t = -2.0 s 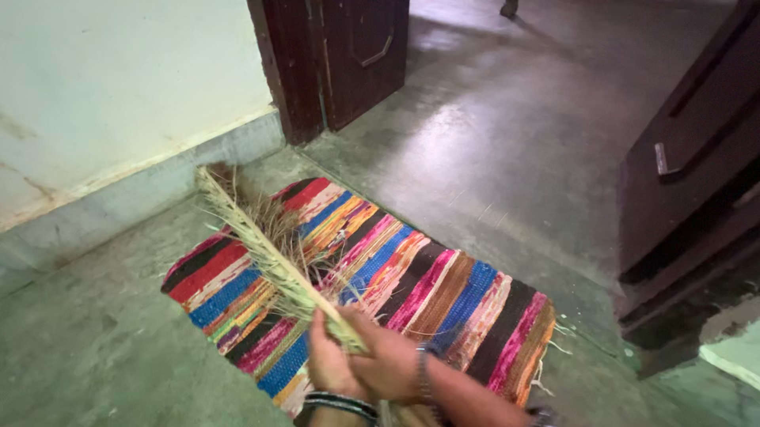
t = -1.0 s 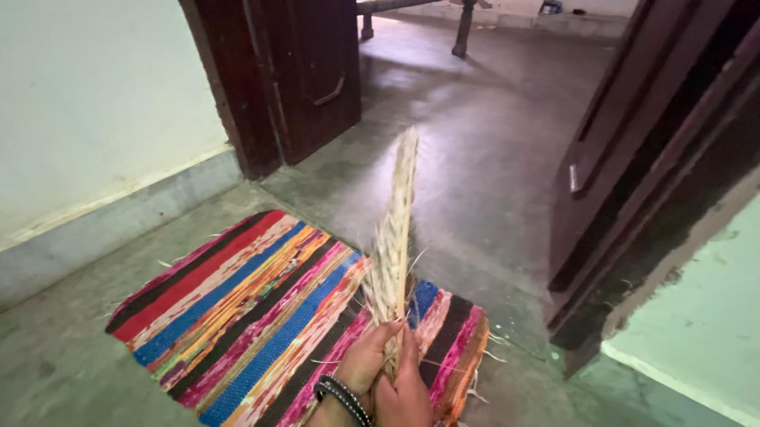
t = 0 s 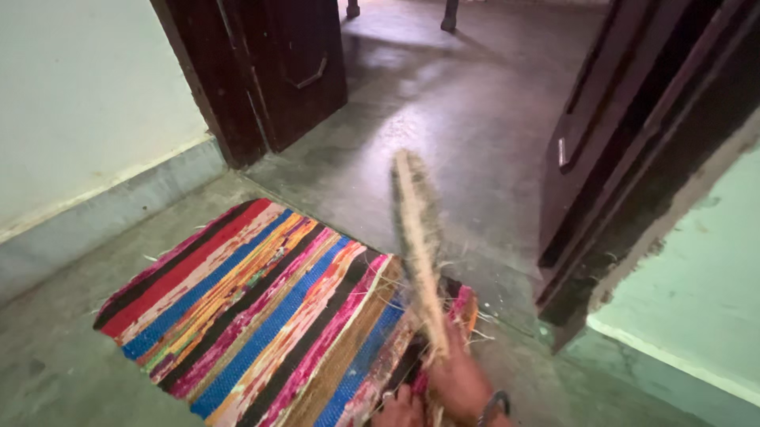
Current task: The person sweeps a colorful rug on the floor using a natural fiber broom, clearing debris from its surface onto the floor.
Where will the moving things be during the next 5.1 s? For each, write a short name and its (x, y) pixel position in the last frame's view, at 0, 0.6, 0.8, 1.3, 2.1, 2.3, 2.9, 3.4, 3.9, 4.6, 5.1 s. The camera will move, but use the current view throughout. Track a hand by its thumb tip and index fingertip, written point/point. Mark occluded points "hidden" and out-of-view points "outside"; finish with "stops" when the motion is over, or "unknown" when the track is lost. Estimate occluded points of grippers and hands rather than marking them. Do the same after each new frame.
natural fiber hand broom: (425, 285) (477, 269) (499, 291) (429, 263) (461, 258) (450, 270) (496, 299) (475, 324) (491, 303) (342, 292) (342, 330)
left hand: (422, 408)/(419, 393) outside/(413, 409) (406, 403)/(383, 365) (405, 317)/(376, 286) (412, 305)/(396, 280) (433, 317)/(430, 291) (438, 393)/(437, 378) outside (404, 373)/(390, 352) (326, 369)/(313, 316) (340, 363)/(330, 316)
right hand: (434, 362)/(451, 314) (494, 341)/(506, 290) (505, 365)/(519, 319) (439, 352)/(454, 307) (464, 325)/(481, 304) (460, 344)/(465, 320) (499, 378)/(507, 332) (485, 386)/(495, 332) (499, 378)/(504, 326) (400, 402)/(395, 366) (386, 420)/(393, 372)

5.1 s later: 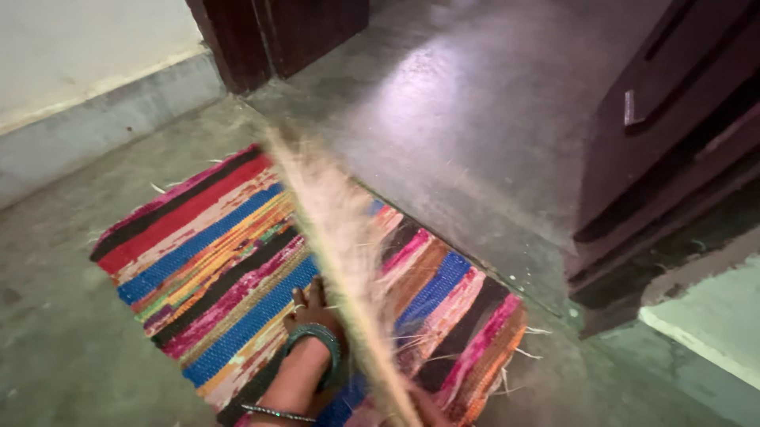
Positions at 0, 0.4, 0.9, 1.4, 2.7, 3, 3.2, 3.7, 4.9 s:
natural fiber hand broom: (356, 302) (405, 264) (322, 316) (547, 281) (318, 215) (378, 328) (507, 276) (352, 252) (436, 249)
left hand: (349, 334)/(339, 281) (352, 346)/(339, 285) (341, 338)/(330, 293) (444, 283)/(417, 247) (398, 245)/(320, 205) (409, 216)/(322, 150) (434, 238)/(351, 169) (489, 287)/(428, 201) (466, 284)/(409, 193)
right hand: (406, 411)/(413, 355) (419, 377)/(434, 322) outside/(366, 382) (527, 346)/(539, 312) outside/(412, 368) (416, 426)/(421, 352) (496, 372)/(516, 321) (458, 414)/(463, 348) (462, 394)/(477, 322)

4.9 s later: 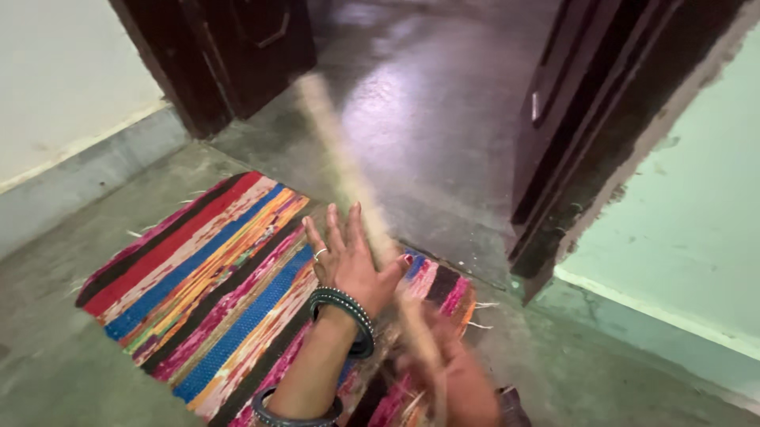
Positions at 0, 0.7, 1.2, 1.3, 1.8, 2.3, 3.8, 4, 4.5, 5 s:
natural fiber hand broom: (380, 243) (295, 267) (494, 277) (459, 276) (366, 277) (414, 272) (402, 240) (444, 219) (210, 250) (444, 223)
left hand: (405, 267)/(350, 201) (406, 279)/(354, 213) (390, 271)/(336, 212) (389, 272)/(337, 214) (363, 257)/(303, 202) (413, 272)/(353, 228) (424, 286)/(386, 246) (414, 269)/(358, 216) (280, 271)/(211, 241) (315, 249)/(253, 220)
right hand: (411, 355)/(422, 299) (367, 415)/(366, 353) (470, 335)/(484, 300) (443, 354)/(454, 312) (390, 373)/(404, 317) (404, 366)/(420, 312) (416, 302)/(422, 267) (443, 249)/(460, 217) (297, 347)/(300, 298) (444, 255)/(455, 229)

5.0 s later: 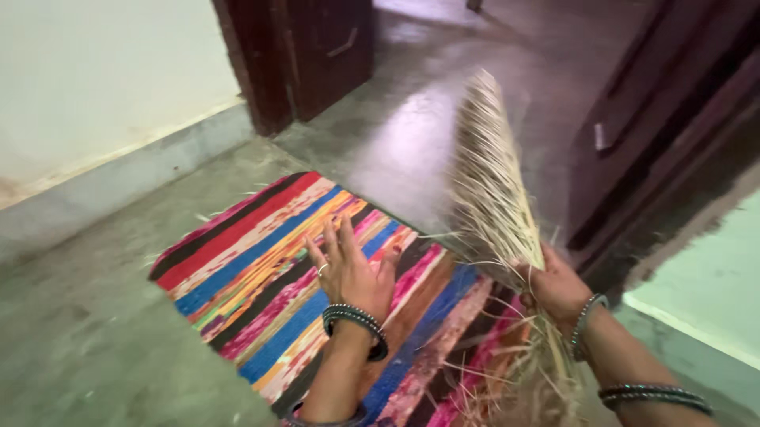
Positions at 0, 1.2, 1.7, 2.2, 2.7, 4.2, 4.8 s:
natural fiber hand broom: (513, 237) (492, 274) (451, 242) (461, 268) (534, 258) (404, 261) (523, 327)
left hand: (396, 249)/(339, 215) (437, 274)/(388, 229) (435, 263)/(386, 217) (453, 282)/(408, 237) (433, 266)/(387, 223) (459, 306)/(393, 262) outside/(524, 331)
right hand: (513, 269)/(522, 244) (503, 312)/(504, 295) (476, 326)/(477, 291) (444, 342)/(451, 303) (520, 314)/(538, 285) (442, 366)/(452, 315) (535, 362)/(535, 341)

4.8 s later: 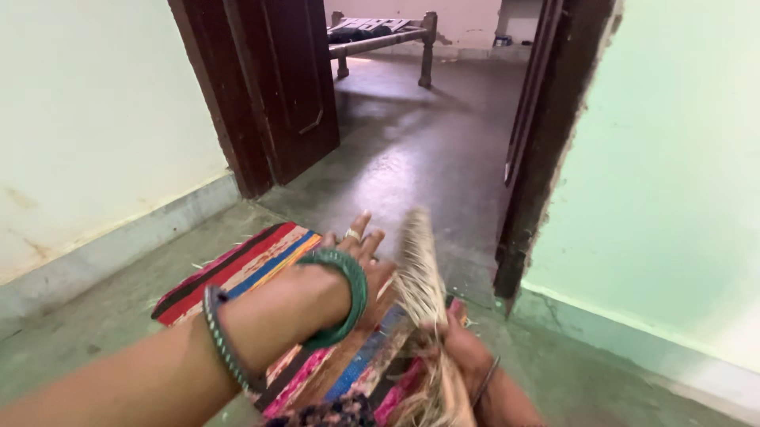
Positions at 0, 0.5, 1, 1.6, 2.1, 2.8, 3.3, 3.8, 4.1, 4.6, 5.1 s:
natural fiber hand broom: (427, 302) (476, 247) (455, 224) (385, 255) (382, 205) (341, 230) (363, 241) (290, 244) (332, 254) (280, 250) (342, 263)
left hand: (367, 335)/(387, 267) (363, 280)/(383, 226) (438, 229)/(418, 227) (381, 261)/(373, 279) (374, 228)/(366, 221) (325, 257)/(317, 236) (339, 261)/(337, 243) (283, 279)/(275, 260) (310, 291)/(305, 271) (271, 284)/(259, 267) (314, 294)/(310, 275)
right hand: (435, 323)/(438, 313) (442, 210)/(440, 223) (453, 228)/(448, 215) (369, 284)/(372, 270) (398, 284)/(407, 265) (401, 280)/(410, 278) (411, 313)/(419, 288) (420, 319)/(419, 285) (428, 321)/(429, 287) (423, 318)/(423, 285) (425, 315)/(421, 279)

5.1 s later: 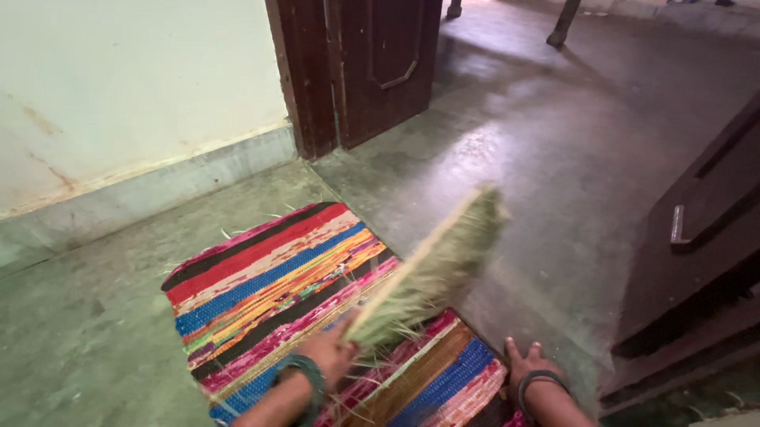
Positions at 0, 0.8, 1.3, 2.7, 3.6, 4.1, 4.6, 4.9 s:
natural fiber hand broom: (401, 302) (428, 324) (360, 269) (423, 285) (490, 291) (575, 346) (471, 347) (522, 370)
left hand: (350, 343)/(353, 307) (369, 363)/(375, 331) (329, 317)/(326, 286) (386, 319)/(390, 297) (490, 299)/(487, 290) (453, 332)/(470, 298) (442, 363)/(473, 298) (446, 372)/(485, 303)
right hand: (506, 399)/(511, 336) (501, 394)/(511, 339) (500, 393)/(509, 339) (514, 402)/(513, 337) (489, 340)/(508, 321) (557, 385)/(605, 337) outside/(490, 374) outside/(548, 372)

